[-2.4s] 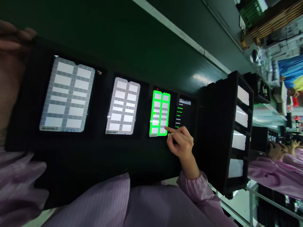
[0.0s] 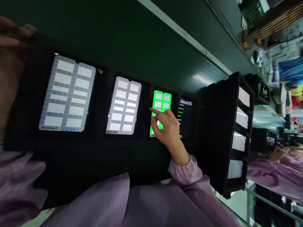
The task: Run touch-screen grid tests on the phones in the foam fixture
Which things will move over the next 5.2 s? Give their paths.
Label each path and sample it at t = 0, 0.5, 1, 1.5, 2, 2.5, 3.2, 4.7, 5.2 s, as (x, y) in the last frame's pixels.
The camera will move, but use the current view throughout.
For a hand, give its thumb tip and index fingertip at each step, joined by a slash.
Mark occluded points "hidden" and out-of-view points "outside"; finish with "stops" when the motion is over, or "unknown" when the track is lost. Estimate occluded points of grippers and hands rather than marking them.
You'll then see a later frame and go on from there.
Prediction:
right hand: (154, 115)/(149, 117) (143, 91)/(136, 99) (135, 80)/(132, 81) (111, 80)/(112, 87) (112, 102)/(117, 110) (113, 135)/(122, 147) (110, 137)/(119, 149) (126, 117)/(124, 122) (136, 109)/(129, 111)

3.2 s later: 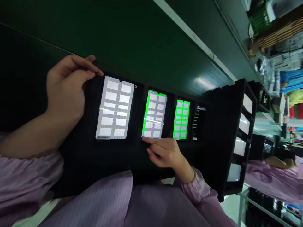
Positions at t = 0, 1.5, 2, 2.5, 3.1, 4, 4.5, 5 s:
right hand: (148, 146)/(151, 155) (159, 130)/(154, 133) (166, 123)/(158, 123) (168, 112)/(162, 112) (160, 101)/(155, 98) (151, 108)/(145, 107) (170, 109)/(162, 108) (160, 103)/(154, 103)

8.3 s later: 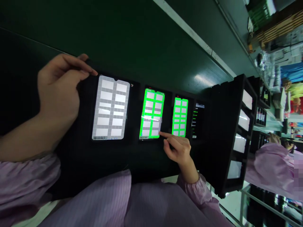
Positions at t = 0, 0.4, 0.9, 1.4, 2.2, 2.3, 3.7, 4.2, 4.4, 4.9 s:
left hand: (88, 74)/(92, 73) (89, 75)/(90, 72) (89, 75)/(89, 71) (89, 75)/(90, 71) (90, 75)/(89, 72) (89, 75)/(89, 72) (85, 73)/(87, 70) (81, 69)/(85, 69) (80, 70)/(85, 69) (82, 69)/(85, 70)
right hand: (166, 137)/(164, 147) (166, 124)/(161, 130) (165, 129)/(162, 138) (152, 136)/(152, 145) (165, 124)/(157, 127) (165, 123)/(157, 127) (117, 86)/(115, 85) (95, 90)/(102, 93) (93, 110)/(101, 110) (90, 152)/(103, 149)

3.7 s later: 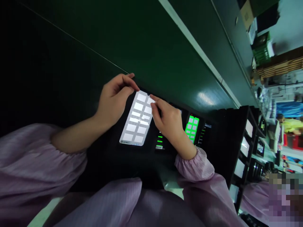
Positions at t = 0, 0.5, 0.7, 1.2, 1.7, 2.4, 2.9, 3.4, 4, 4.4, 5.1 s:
right hand: (151, 103)/(147, 100) (135, 103)/(135, 105) (131, 120)/(132, 119) (122, 157)/(126, 154) (132, 158)/(135, 159) (147, 152)/(149, 161) (152, 130)/(150, 134) (157, 106)/(153, 102) (155, 111)/(150, 110) (155, 126)/(154, 133) (137, 111)/(136, 113)

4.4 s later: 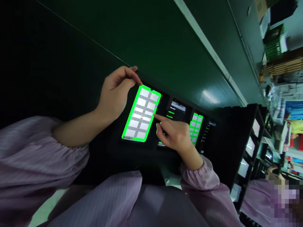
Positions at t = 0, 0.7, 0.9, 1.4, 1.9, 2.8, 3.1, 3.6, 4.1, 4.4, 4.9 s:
right hand: (158, 122)/(157, 130) (139, 106)/(138, 108) (141, 105)/(138, 104) (146, 115)/(144, 115) (137, 147)/(140, 151) (129, 143)/(129, 143) (149, 140)/(149, 150) (144, 132)/(143, 136) (134, 125)/(133, 125) (152, 126)/(148, 128) (145, 118)/(142, 120)

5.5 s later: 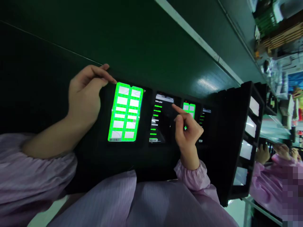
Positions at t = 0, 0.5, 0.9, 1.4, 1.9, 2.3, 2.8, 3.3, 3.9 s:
left hand: (107, 81)/(110, 79) (109, 83)/(116, 86) (108, 83)/(108, 79) (105, 84)/(105, 78) (107, 98)/(104, 74) (108, 98)/(111, 81) (110, 95)/(114, 84) stops
right hand: (180, 114)/(173, 122) (171, 123)/(166, 125) (134, 134)/(131, 122) (175, 122)/(167, 117) (156, 129)/(152, 123) (132, 143)/(136, 147) (108, 154)/(117, 156) (112, 152)/(120, 154) (114, 154)/(120, 153)

